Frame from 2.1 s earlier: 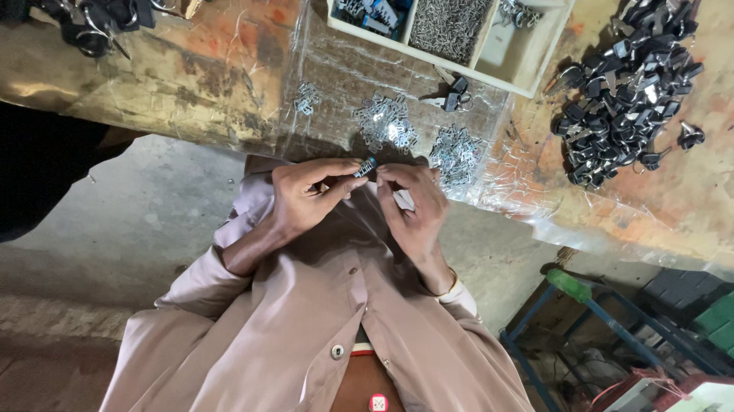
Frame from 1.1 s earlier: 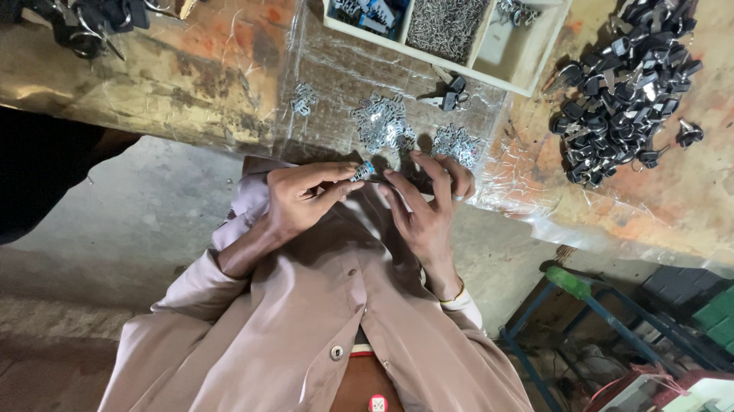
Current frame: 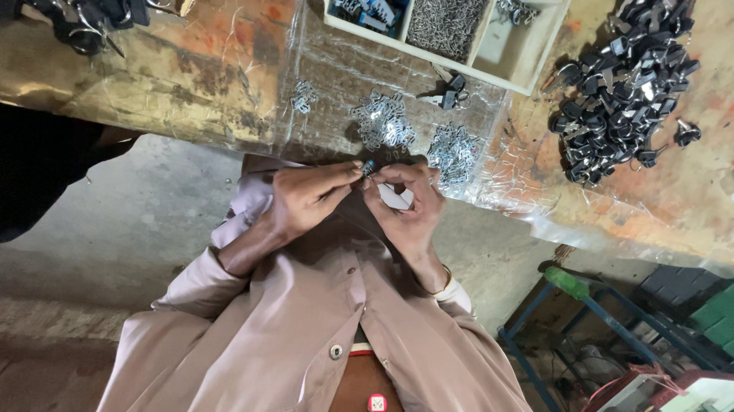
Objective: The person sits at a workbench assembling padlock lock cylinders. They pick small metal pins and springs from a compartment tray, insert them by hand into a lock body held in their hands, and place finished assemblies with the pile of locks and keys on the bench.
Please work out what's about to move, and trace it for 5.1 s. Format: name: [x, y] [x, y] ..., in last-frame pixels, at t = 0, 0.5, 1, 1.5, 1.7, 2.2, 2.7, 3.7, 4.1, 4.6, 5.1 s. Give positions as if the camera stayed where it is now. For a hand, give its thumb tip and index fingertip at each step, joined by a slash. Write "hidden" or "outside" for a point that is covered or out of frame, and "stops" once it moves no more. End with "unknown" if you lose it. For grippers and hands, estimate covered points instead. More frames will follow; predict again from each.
blue-tipped lock cylinder: [368, 168] [365, 175] [363, 173] [368, 173] [371, 173] [370, 179] [375, 183] [374, 185] [364, 182] [376, 198] hidden
black-headed keys on a ring: [450, 93] [450, 93] [450, 93] [450, 93] [450, 93] [449, 92] [403, 189] [399, 197] [414, 184] hidden hidden
left hand: [351, 181]/[354, 168] [353, 186]/[352, 172] [350, 185]/[349, 170] [354, 183]/[355, 169] [351, 182]/[357, 175] [361, 182]/[371, 169] [367, 185]/[361, 177] [371, 187]/[325, 186] [354, 178]/[310, 178] [364, 200]/[324, 188] [364, 178]/[351, 170]
right hand: [369, 184]/[385, 173] [416, 183]/[430, 174] [405, 198]/[402, 191] [375, 188]/[387, 182] [370, 192]/[383, 179] [437, 112]/[451, 92] [402, 192]/[424, 183] [387, 198]/[413, 201] [412, 187]/[419, 177] [416, 206]/[400, 192] outside

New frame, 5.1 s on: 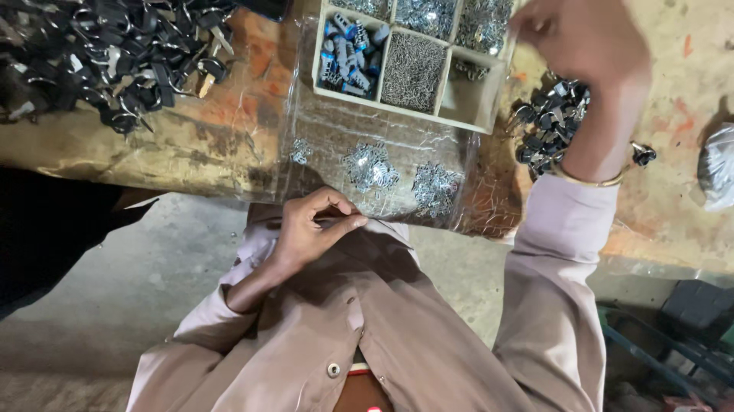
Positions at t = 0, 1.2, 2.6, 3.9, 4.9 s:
blue-tipped lock cylinder: hidden hidden [404, 78] [404, 80] [399, 93]
black-headed keys on a ring: [523, 113] [519, 151] [425, 134] stops
left hand: [360, 219]/[348, 213] [339, 85]/[367, 79] [397, 90]/[400, 66] [397, 92]/[398, 71] [399, 100]/[393, 83]
right hand: [511, 41]/[508, 34] [527, 146]/[527, 135] [429, 81]/[432, 73] [425, 83]/[427, 72] [414, 98]/[412, 84]

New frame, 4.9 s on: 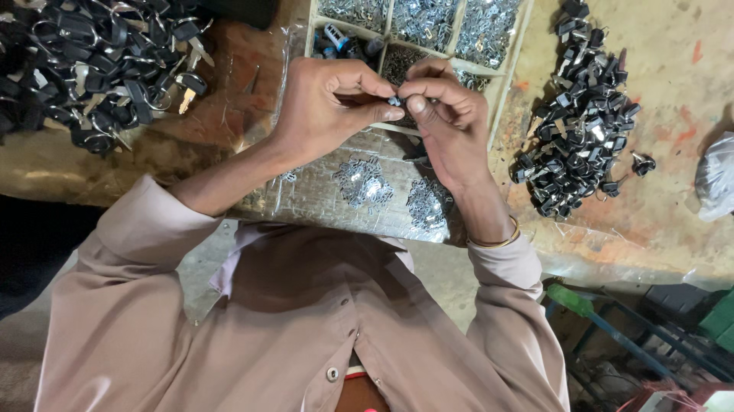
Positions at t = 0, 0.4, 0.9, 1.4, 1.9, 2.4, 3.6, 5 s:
left hand: [394, 108]/[389, 90] [394, 109]/[390, 95] [393, 98]/[396, 77] [390, 102]/[397, 80] [388, 99]/[395, 84] [383, 97]/[390, 84] [386, 101]/[387, 85] [388, 100]/[389, 89]
right hand: [410, 106]/[408, 92] [403, 109]/[398, 94] [422, 95]/[427, 85] [415, 94]/[419, 84] [414, 102]/[415, 88] [412, 101]/[407, 83] [414, 96]/[414, 81] [416, 99]/[414, 85]

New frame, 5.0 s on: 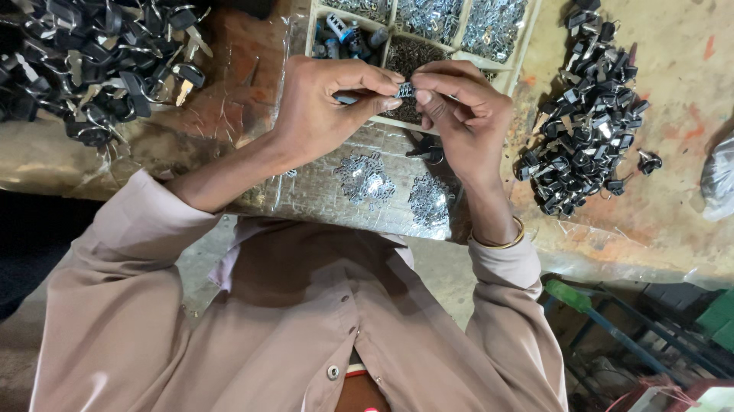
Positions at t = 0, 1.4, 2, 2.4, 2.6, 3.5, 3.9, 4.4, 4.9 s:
blue-tipped lock cylinder: [404, 89] [364, 153] [349, 216] [352, 213] [340, 212] [330, 210] [353, 212] [360, 213] [360, 221]
left hand: [391, 94]/[393, 82] [348, 158]/[343, 145] [339, 225]/[336, 210] [339, 224]/[339, 213] [329, 221]/[327, 209] [322, 223]/[316, 209] [340, 223]/[341, 208] [345, 228]/[346, 217] [346, 231]/[345, 217]
right hand: [420, 93]/[418, 78] [374, 222]/[389, 200] [373, 229]/[375, 221] [358, 223]/[367, 208] [354, 220]/[349, 205] [362, 221]/[362, 210] [378, 218]/[381, 210] [364, 226]/[373, 218] [388, 229]/[404, 211]

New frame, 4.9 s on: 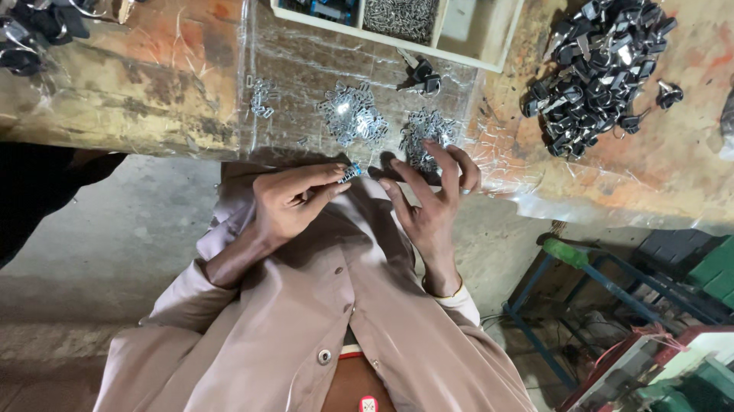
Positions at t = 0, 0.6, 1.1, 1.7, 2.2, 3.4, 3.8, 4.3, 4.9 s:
right hand: [383, 180]/[399, 160] [390, 188]/[394, 185] [368, 180]/[369, 174] [364, 184]/[376, 170] [382, 182]/[394, 161] [360, 185]/[368, 176] [366, 179]/[374, 160] [366, 179]/[369, 173] [348, 181]/[349, 167]

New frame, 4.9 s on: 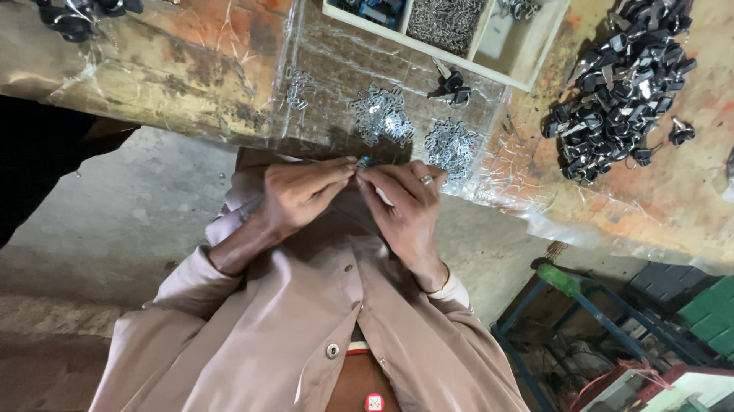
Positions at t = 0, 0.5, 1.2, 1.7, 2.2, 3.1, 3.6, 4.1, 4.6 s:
blue-tipped lock cylinder: [362, 164] [335, 157] [366, 162] [368, 182] [363, 165] hidden hidden hidden hidden
black-headed keys on a ring: [451, 86] [451, 86] [451, 86] [451, 86] [434, 164] hidden hidden hidden hidden
black-headed keys on a ring: hidden hidden hidden hidden hidden hidden hidden [592, 109] [472, 93]
left hand: [344, 177]/[347, 164] [330, 168]/[324, 153] [351, 177]/[355, 166] [364, 187]/[370, 173] [352, 161]/[365, 154] [375, 185]/[370, 164] [369, 182]/[370, 168] [354, 8]/outside outside
right hand: [362, 182]/[366, 169] [360, 175]/[359, 163] [364, 181]/[383, 159] [430, 128]/[443, 112] [428, 166]/[434, 151] unknown

